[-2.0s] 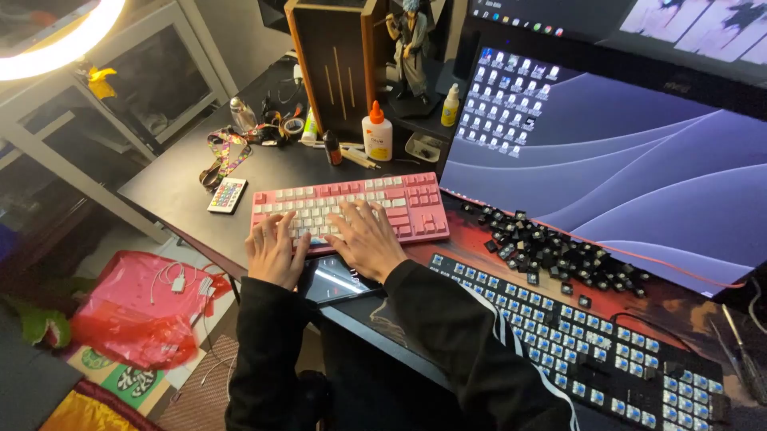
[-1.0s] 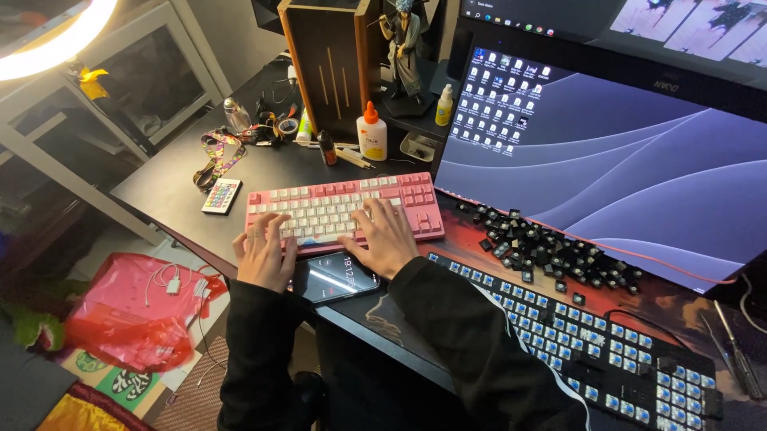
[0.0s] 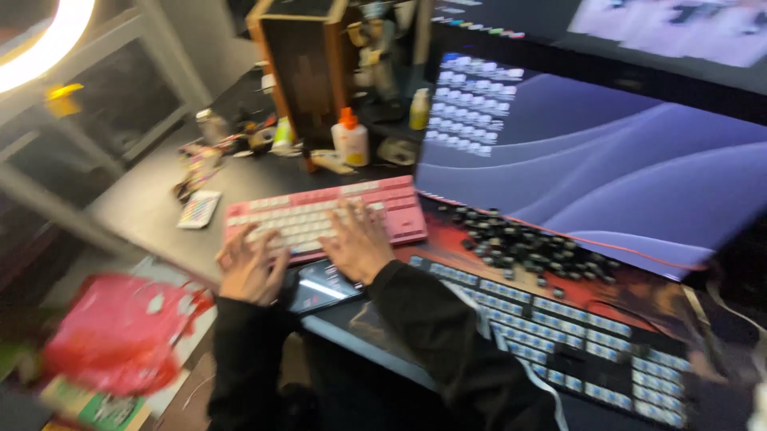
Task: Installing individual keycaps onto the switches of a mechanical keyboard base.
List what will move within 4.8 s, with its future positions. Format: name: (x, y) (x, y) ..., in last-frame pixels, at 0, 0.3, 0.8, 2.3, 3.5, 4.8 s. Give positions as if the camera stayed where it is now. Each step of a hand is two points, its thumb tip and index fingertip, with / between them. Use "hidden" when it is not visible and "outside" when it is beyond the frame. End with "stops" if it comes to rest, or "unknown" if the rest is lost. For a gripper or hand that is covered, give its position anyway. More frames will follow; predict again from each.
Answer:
left hand: (289, 253)/(275, 232) (279, 251)/(273, 226) (284, 250)/(285, 236) (444, 330)/(453, 313) (439, 332)/(450, 310) (436, 330)/(451, 311)
right hand: (318, 238)/(331, 213) (331, 239)/(340, 206) (338, 241)/(343, 211) outside outside outside

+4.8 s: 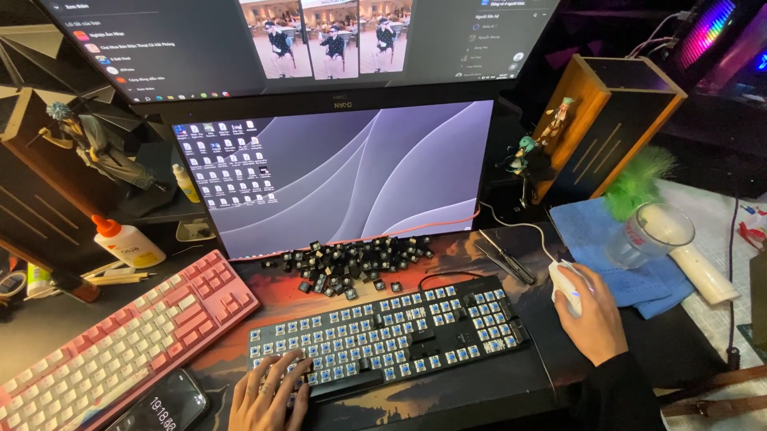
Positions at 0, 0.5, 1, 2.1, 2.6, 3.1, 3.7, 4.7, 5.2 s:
right hand: (559, 296)/(560, 270) (560, 297)/(560, 268) (560, 297)/(558, 269) (563, 300)/(562, 271) (566, 301)/(566, 273) (563, 302)/(566, 274) (564, 304)/(568, 275) (563, 302)/(578, 281) (562, 302)/(560, 277)

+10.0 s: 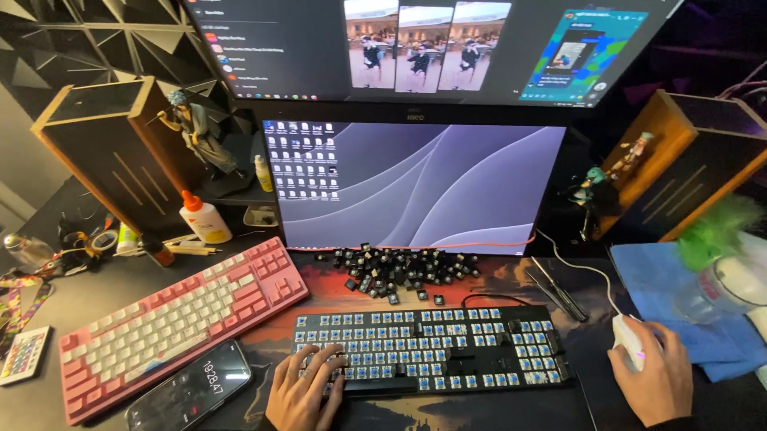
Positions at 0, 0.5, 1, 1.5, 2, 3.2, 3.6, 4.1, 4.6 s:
left hand: (342, 377)/(345, 362) (340, 376)/(344, 362) (150, 366)/(135, 350) (136, 381)/(136, 369) (143, 372)/(137, 358) (149, 369)/(138, 355) (164, 349)/(150, 331) (161, 360)/(142, 346) (158, 352)/(144, 331)
right hand: (622, 349)/(625, 320) (625, 351)/(625, 322) (564, 315)/(575, 291) (248, 337)/(231, 321) (192, 345)/(193, 331) (189, 347)/(185, 333) (186, 343)/(193, 314) (170, 340)/(168, 319) (185, 340)/(192, 315)

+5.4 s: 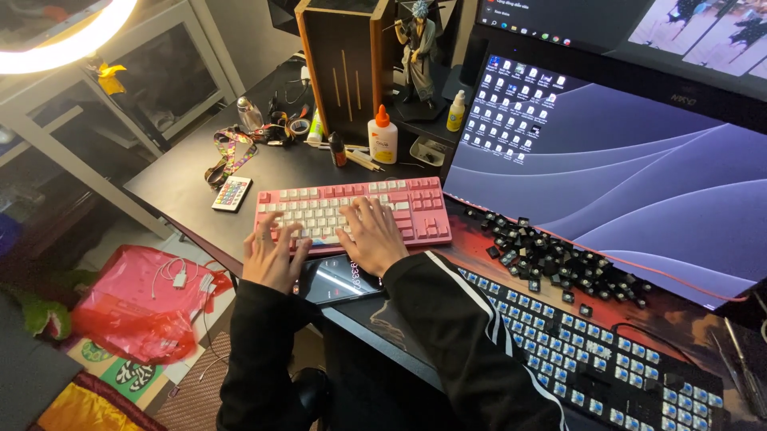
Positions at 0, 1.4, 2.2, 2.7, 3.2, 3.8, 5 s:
left hand: (311, 243)/(298, 226) (310, 246)/(294, 224) (393, 315)/(396, 294) (466, 348)/(478, 325) (456, 344)/(467, 328) (465, 356)/(474, 338) (456, 356)/(469, 334)
right hand: (338, 231)/(343, 214) (345, 238)/(350, 207) (441, 288)/(442, 247) outside outside outside outside

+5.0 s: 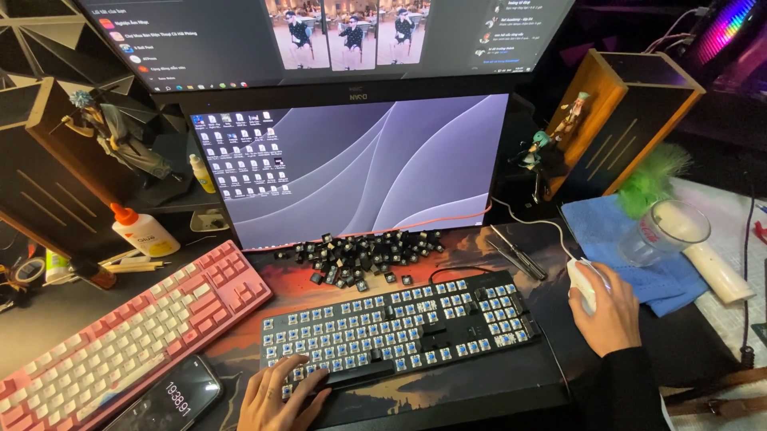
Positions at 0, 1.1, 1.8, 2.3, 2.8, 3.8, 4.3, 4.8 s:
left hand: (327, 391)/(323, 365) (325, 389)/(322, 370) (311, 385)/(308, 385) (308, 382)/(308, 382) (307, 385)/(309, 383) (310, 386)/(310, 380) (322, 388)/(321, 371) (327, 388)/(321, 370)

